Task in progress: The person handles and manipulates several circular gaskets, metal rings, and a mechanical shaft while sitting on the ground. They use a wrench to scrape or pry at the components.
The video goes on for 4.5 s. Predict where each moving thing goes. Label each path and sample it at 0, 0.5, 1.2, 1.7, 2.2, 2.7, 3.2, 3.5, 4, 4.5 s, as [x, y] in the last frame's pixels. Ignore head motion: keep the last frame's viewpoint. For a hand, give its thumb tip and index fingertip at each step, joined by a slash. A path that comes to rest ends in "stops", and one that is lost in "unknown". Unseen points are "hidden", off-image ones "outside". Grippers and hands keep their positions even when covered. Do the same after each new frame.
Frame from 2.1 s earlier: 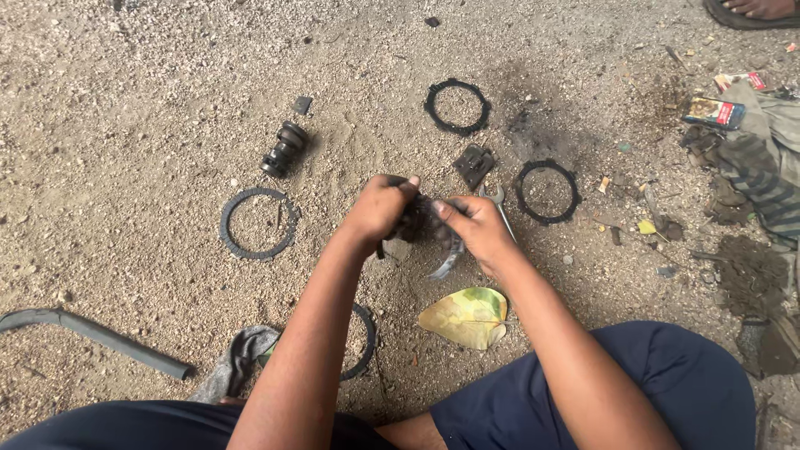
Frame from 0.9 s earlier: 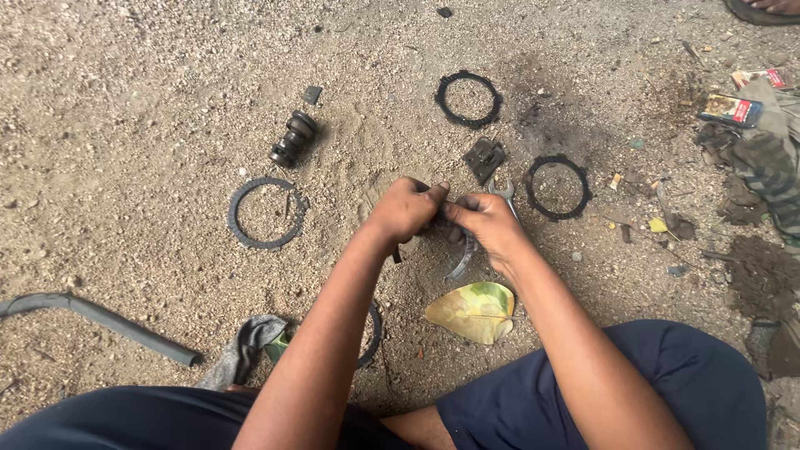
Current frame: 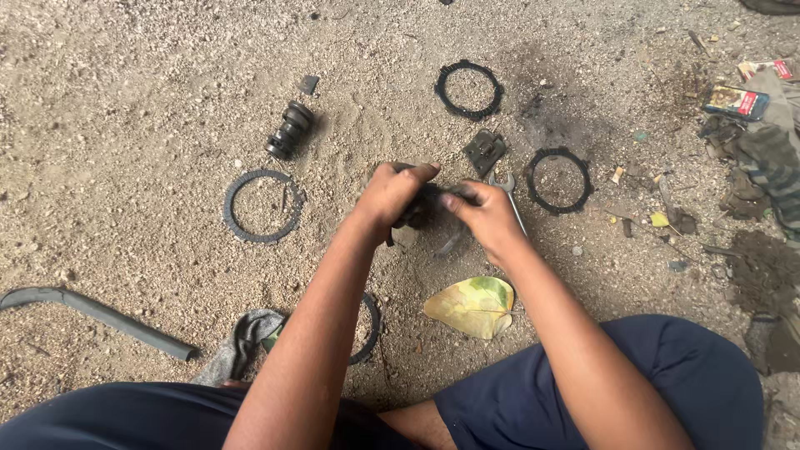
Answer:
dark greasy part with broken clutch ring: [420, 209] [419, 210] [432, 209] [414, 195] [403, 202] [429, 203] [434, 208] stops
left hand: [433, 166]/[429, 193] [436, 162]/[425, 197] [430, 154]/[417, 194] [402, 154]/[411, 179] [371, 184]/[387, 206] [407, 168]/[421, 196] [411, 170]/[425, 194] [407, 176]/[420, 201] [406, 177]/[425, 188] [410, 176]/[425, 200]
right hand: [443, 200]/[441, 197] [444, 201]/[441, 197] [446, 191]/[441, 197] [481, 180]/[477, 184] [470, 180]/[459, 185] [491, 162]/[486, 159] [482, 166]/[479, 155] [463, 179]/[457, 161] [440, 195]/[428, 173] [446, 186]/[440, 170]

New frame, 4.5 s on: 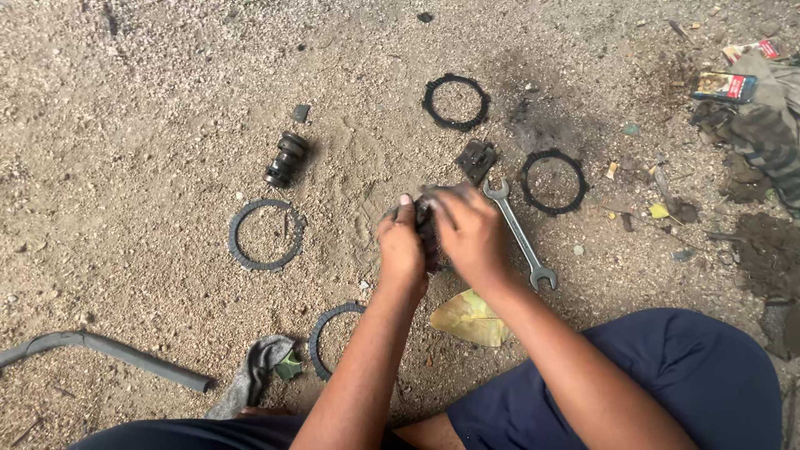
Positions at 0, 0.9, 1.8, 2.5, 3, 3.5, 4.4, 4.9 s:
left hand: [403, 195]/[420, 217] [396, 199]/[408, 224] [392, 201]/[405, 208] [400, 201]/[418, 209] [390, 205]/[407, 212] [391, 197]/[404, 215] [406, 197]/[426, 211] [401, 204]/[419, 210]
right hand: [437, 203]/[430, 188] [436, 204]/[429, 191] [438, 207]/[433, 197] [423, 219]/[417, 207] [425, 215]/[420, 208] [448, 195]/[444, 179] [487, 174]/[488, 164] [479, 181]/[479, 160]

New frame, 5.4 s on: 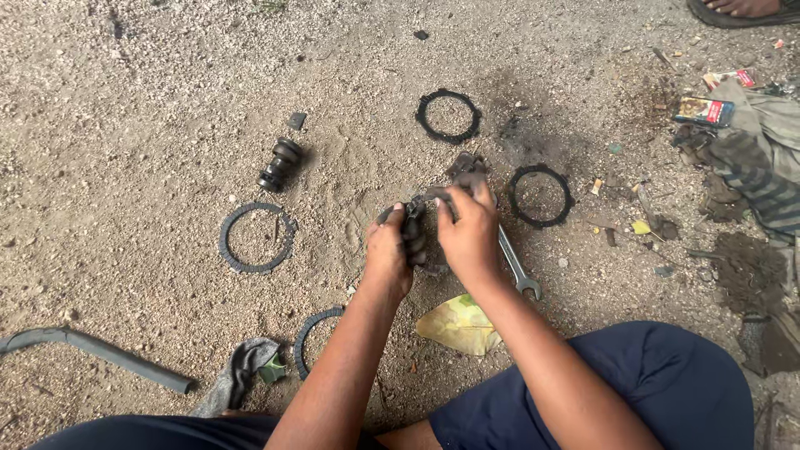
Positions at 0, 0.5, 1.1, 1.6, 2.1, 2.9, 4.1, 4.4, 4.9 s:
left hand: [400, 204]/[412, 216] [404, 206]/[416, 209] [406, 205]/[413, 217] [408, 203]/[418, 212] [402, 209]/[415, 206] [405, 212]/[416, 215] [398, 201]/[405, 217] [402, 208]/[411, 206] [414, 204]/[426, 208]
right hand: [438, 205]/[438, 195] [427, 217]/[424, 208] [436, 210]/[434, 201] [443, 207]/[441, 195] [430, 221]/[431, 210] [428, 221]/[430, 210] [436, 199]/[436, 182] [425, 208]/[427, 199] [429, 200]/[433, 197]

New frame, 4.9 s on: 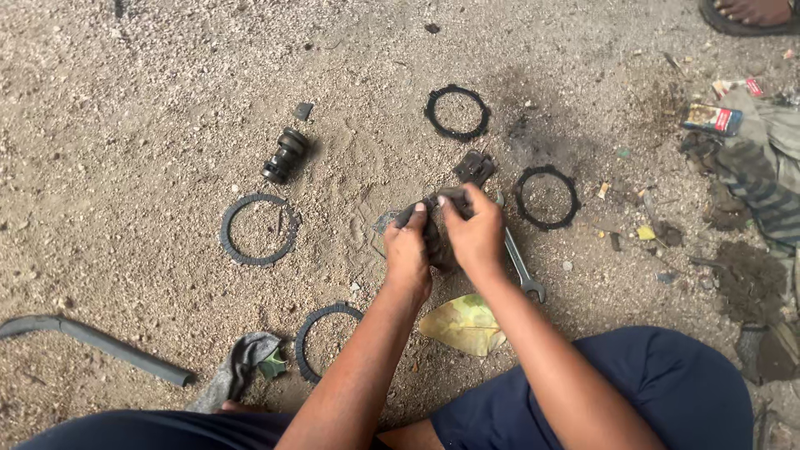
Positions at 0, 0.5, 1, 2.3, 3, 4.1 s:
dark greasy part with broken clutch ring: [432, 231] [434, 231] [430, 237] [428, 241] [432, 238] [407, 219]
left hand: [422, 200]/[433, 205] [415, 211]/[422, 208] [416, 212]/[425, 211] [417, 218]/[427, 216] [426, 212]/[427, 226] [394, 181]/[394, 195]
right hand: [439, 197]/[442, 194] [442, 199]/[443, 191] [431, 214]/[430, 206] [432, 215]/[435, 210] [453, 200]/[461, 194] [493, 230]/[514, 217]

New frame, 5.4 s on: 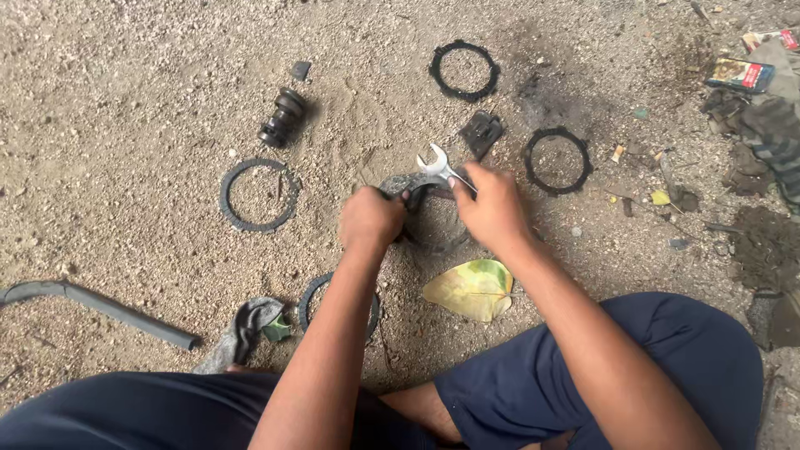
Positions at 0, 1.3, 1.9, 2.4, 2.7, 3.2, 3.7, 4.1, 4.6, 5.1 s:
silver open-ended wrench: [481, 198] [460, 210] [468, 206] [531, 148] [503, 181] [472, 205] [452, 206] [454, 183] [470, 162] [469, 170]
left hand: [406, 196]/[389, 212] [409, 205]/[387, 203] [410, 208]/[388, 203] [401, 207]/[381, 205] [399, 197]/[393, 199] [387, 196]/[384, 190] [391, 198]/[387, 205] [389, 200]/[386, 204] [393, 204]/[387, 210] [388, 199]/[384, 203]
right hand: [455, 187]/[459, 186] [433, 185]/[440, 196] [437, 186]/[445, 180] [529, 120]/[522, 126] [502, 153]/[494, 151] [474, 204]/[463, 186] [466, 218]/[458, 194] [466, 196]/[460, 183] [478, 179]/[469, 156] [478, 186]/[469, 165]

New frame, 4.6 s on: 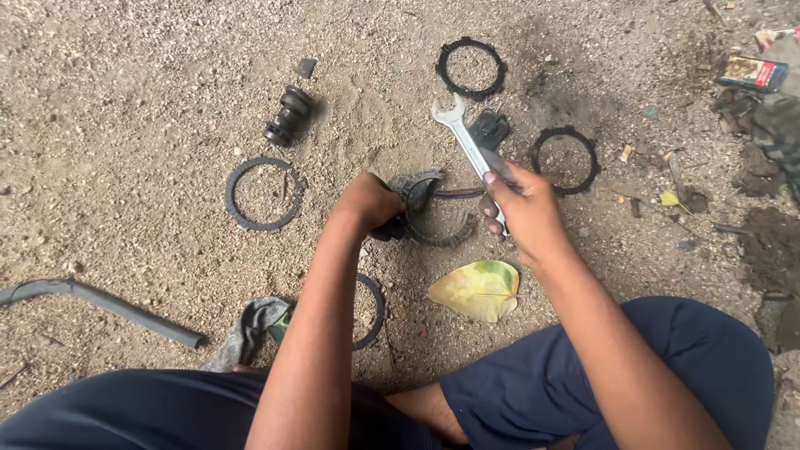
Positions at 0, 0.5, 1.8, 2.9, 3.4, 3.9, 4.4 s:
silver open-ended wrench: [479, 164] [478, 171] [473, 161] [513, 188] stops
dark greasy part with broken clutch ring: [399, 212] [398, 211] [402, 204] [405, 204] [412, 204] stops
left hand: [399, 205]/[393, 211] [394, 200]/[391, 203] [393, 190]/[388, 185] [393, 197]/[394, 180] [404, 198]/[387, 176] [393, 194]/[388, 184] [405, 201]/[380, 186]
right hand: [487, 181]/[478, 157] [486, 187]/[477, 167] [480, 194]/[469, 182] [458, 207]/[459, 185] [463, 181]/[474, 178] [452, 182]/[465, 176] [443, 180]/[432, 162]

